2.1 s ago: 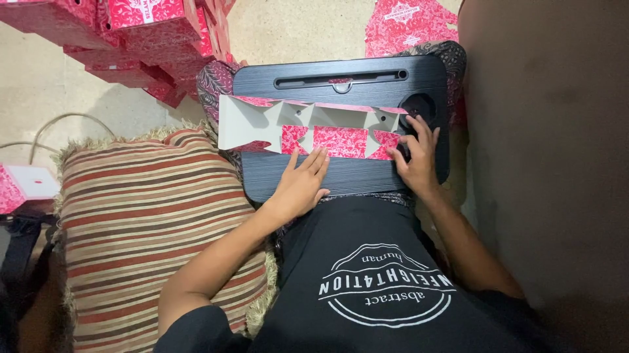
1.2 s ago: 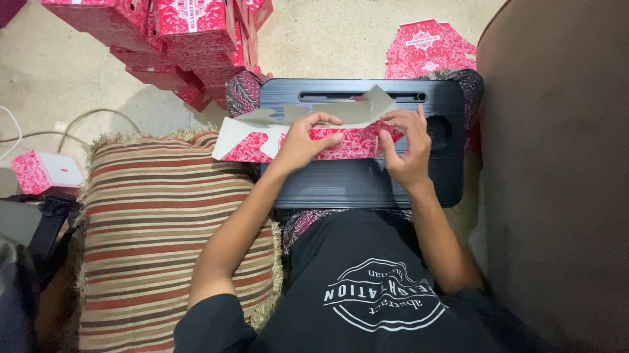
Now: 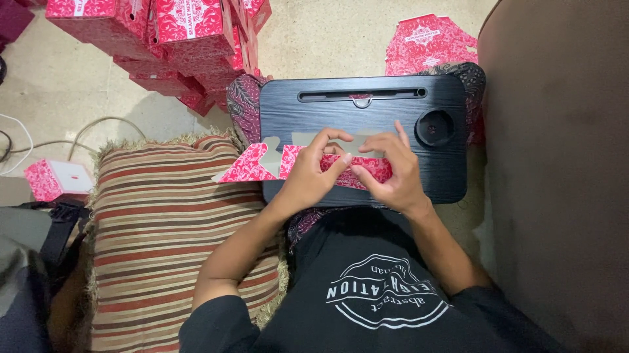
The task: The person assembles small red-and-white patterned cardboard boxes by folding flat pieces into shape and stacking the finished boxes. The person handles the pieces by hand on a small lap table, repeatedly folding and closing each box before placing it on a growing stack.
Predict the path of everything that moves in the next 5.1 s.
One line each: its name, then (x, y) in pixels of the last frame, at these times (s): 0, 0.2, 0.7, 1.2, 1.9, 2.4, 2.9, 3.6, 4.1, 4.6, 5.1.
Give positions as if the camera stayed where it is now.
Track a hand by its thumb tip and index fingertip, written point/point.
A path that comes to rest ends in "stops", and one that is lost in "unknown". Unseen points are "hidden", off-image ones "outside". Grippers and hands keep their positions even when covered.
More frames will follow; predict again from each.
red-and-white patterned cardboard box: (319, 162) (318, 162) (336, 126) (328, 131) (349, 109) (352, 128) (353, 132) (353, 136) (348, 131) (348, 123) (379, 119)
left hand: (348, 157)/(352, 139) (343, 151)/(349, 138) (333, 152)/(292, 97) (341, 142)/(323, 108) (355, 167)/(361, 131) (349, 167)/(340, 135) (346, 183)/(343, 168) (337, 167)/(347, 149) (341, 175)/(348, 141) (344, 172)/(346, 133) (359, 168)/(354, 147)
right hand: (351, 166)/(361, 153) (354, 167)/(357, 160) (399, 141)/(395, 151) (382, 145)/(384, 152) (372, 145)/(375, 149) (349, 173)/(346, 142) (367, 165)/(352, 155) (365, 149)/(365, 150) (352, 152)/(353, 147) (349, 158)/(342, 151) (363, 148)/(357, 145)

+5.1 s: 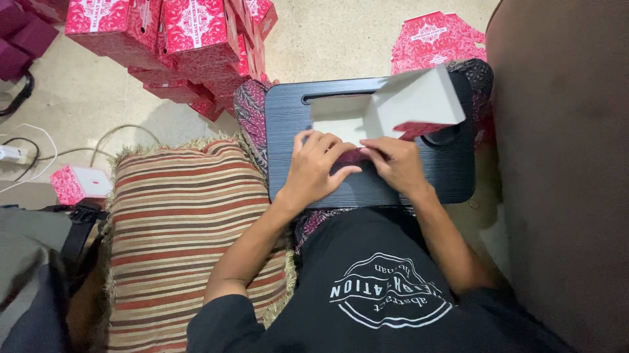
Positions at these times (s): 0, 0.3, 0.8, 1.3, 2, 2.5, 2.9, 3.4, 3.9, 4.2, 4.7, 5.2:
red-and-white patterned cardboard box: (378, 120) (375, 126) (374, 129) (375, 128) (354, 124) (351, 134) (338, 161) (352, 173) (356, 184) (360, 188) (358, 174) (354, 171)
left hand: (359, 168)/(354, 147) (354, 164)/(348, 141) (357, 167)/(345, 135) (351, 157)/(338, 141) (375, 189)/(368, 174) (346, 162)/(344, 159) (322, 131)/(290, 92) (336, 149)/(334, 143) (342, 160)/(343, 157) (353, 178)/(358, 184) (335, 149)/(344, 137) (328, 150)/(319, 143)
right hand: (363, 148)/(358, 146) (373, 147)/(367, 142) (375, 147)/(367, 143) (373, 150)/(366, 146) (366, 150)/(364, 150) (359, 160)/(361, 154) (358, 183)/(358, 181) (378, 173)/(384, 127) (400, 167)/(364, 154) (355, 182)/(360, 179) (388, 159)/(372, 134) (388, 154)/(400, 169)

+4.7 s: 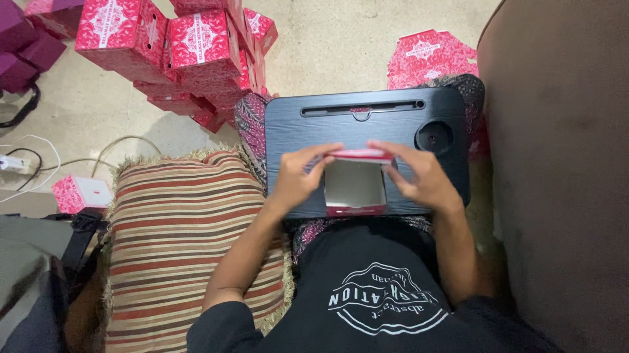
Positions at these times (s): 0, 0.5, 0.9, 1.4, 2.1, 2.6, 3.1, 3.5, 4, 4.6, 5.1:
red-and-white patterned cardboard box: (356, 181) (353, 180) (356, 176) (359, 172) (366, 163) (366, 161) (366, 158) (361, 145) (357, 138) (355, 140) (359, 146)
left hand: (333, 158)/(342, 146) (327, 158)/(318, 152) (329, 162)/(323, 149) (326, 162)/(325, 148) (337, 165)/(332, 153) (337, 165)/(333, 153) (336, 166)/(333, 152) (325, 161)/(329, 139) (340, 165)/(340, 161) (335, 173)/(330, 171) (337, 191)/(334, 127)
right hand: (385, 167)/(369, 143) (385, 163)/(396, 177) (380, 159)/(386, 168) (388, 151)/(394, 163) (400, 150)/(394, 153) (399, 152)/(392, 154) (396, 155)/(393, 156) (390, 163)/(390, 152) (371, 166)/(372, 154) (369, 172)/(370, 161) (367, 161)/(378, 116)

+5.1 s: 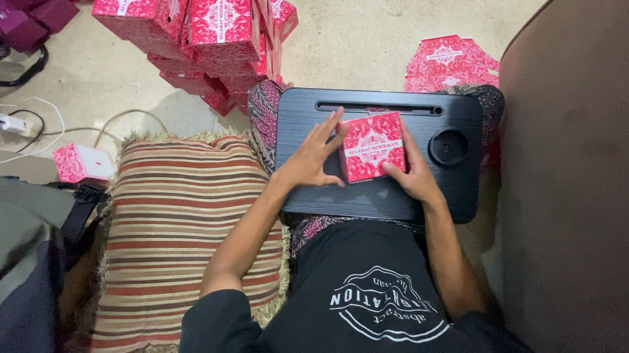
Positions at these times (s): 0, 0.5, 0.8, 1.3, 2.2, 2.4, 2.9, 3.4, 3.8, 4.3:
red-and-white patterned cardboard box: (374, 147) (375, 134) (263, 32) (206, 3) outside stops
flat red-and-white cardboard box blank: (451, 65) (451, 65) (451, 65) (451, 65) (451, 49) (451, 43) (456, 53) stops
left hand: (348, 191)/(353, 125) (356, 177)/(360, 135) (292, 84)/(240, 50) (243, 29)/(190, 5) (339, 79)/(337, 71) (341, 73)/(339, 64) stops
right hand: (382, 164)/(399, 119) (417, 153)/(408, 117) (408, 149)/(393, 124) (410, 147)/(390, 128) (403, 59)/(442, 37) (396, 44)/(443, 32) (413, 48)/(436, 33) (422, 53)/(417, 39) (417, 42)/(422, 29) (430, 38)/(448, 18)

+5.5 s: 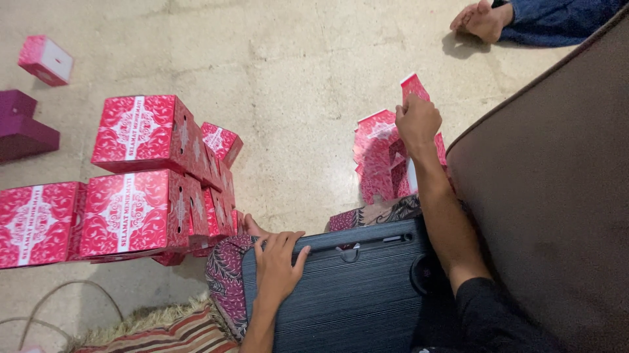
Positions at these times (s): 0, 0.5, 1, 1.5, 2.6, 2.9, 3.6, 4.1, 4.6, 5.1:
flat red-and-white cardboard box blank: (413, 142) (508, 113) (384, 221) (379, 267) (369, 305) (368, 309) (376, 328) outside outside outside
left hand: (308, 247)/(303, 234) (309, 255)/(304, 241) (299, 254)/(297, 242) outside/(319, 338) (336, 292)/(340, 260) (337, 296)/(341, 260) (340, 296)/(351, 280) outside outside/(346, 329) outside/(358, 336)
right hand: (398, 106)/(406, 114) (538, 117)/(555, 145) (444, 206)/(440, 213) (410, 193)/(417, 179) (347, 284)/(341, 247) (368, 273)/(368, 233) outside outside (344, 350)/(339, 306) (404, 324)/(397, 289)

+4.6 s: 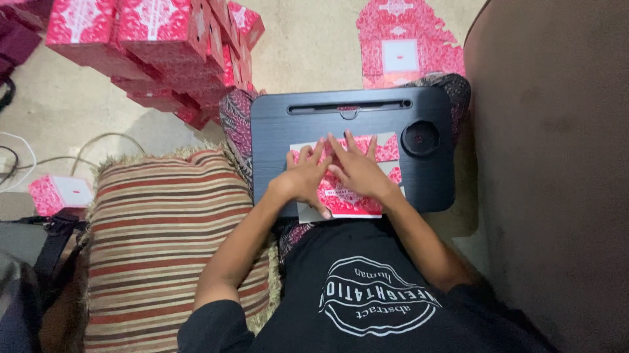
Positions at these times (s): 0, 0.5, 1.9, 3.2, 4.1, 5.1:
flat red-and-white cardboard box blank: (346, 176) (351, 179) (337, 133) (334, 134) (296, 157) (312, 160)
left hand: (332, 224)/(331, 158) (338, 204)/(340, 165) (337, 181)/(342, 159) (336, 194)/(337, 156) (364, 222)/(360, 185) (379, 146)/(377, 141)
right hand: (326, 169)/(328, 138) (379, 152)/(379, 125) (373, 168)/(373, 157) (372, 193)/(368, 155) (369, 175)/(367, 164) (387, 156)/(382, 153)

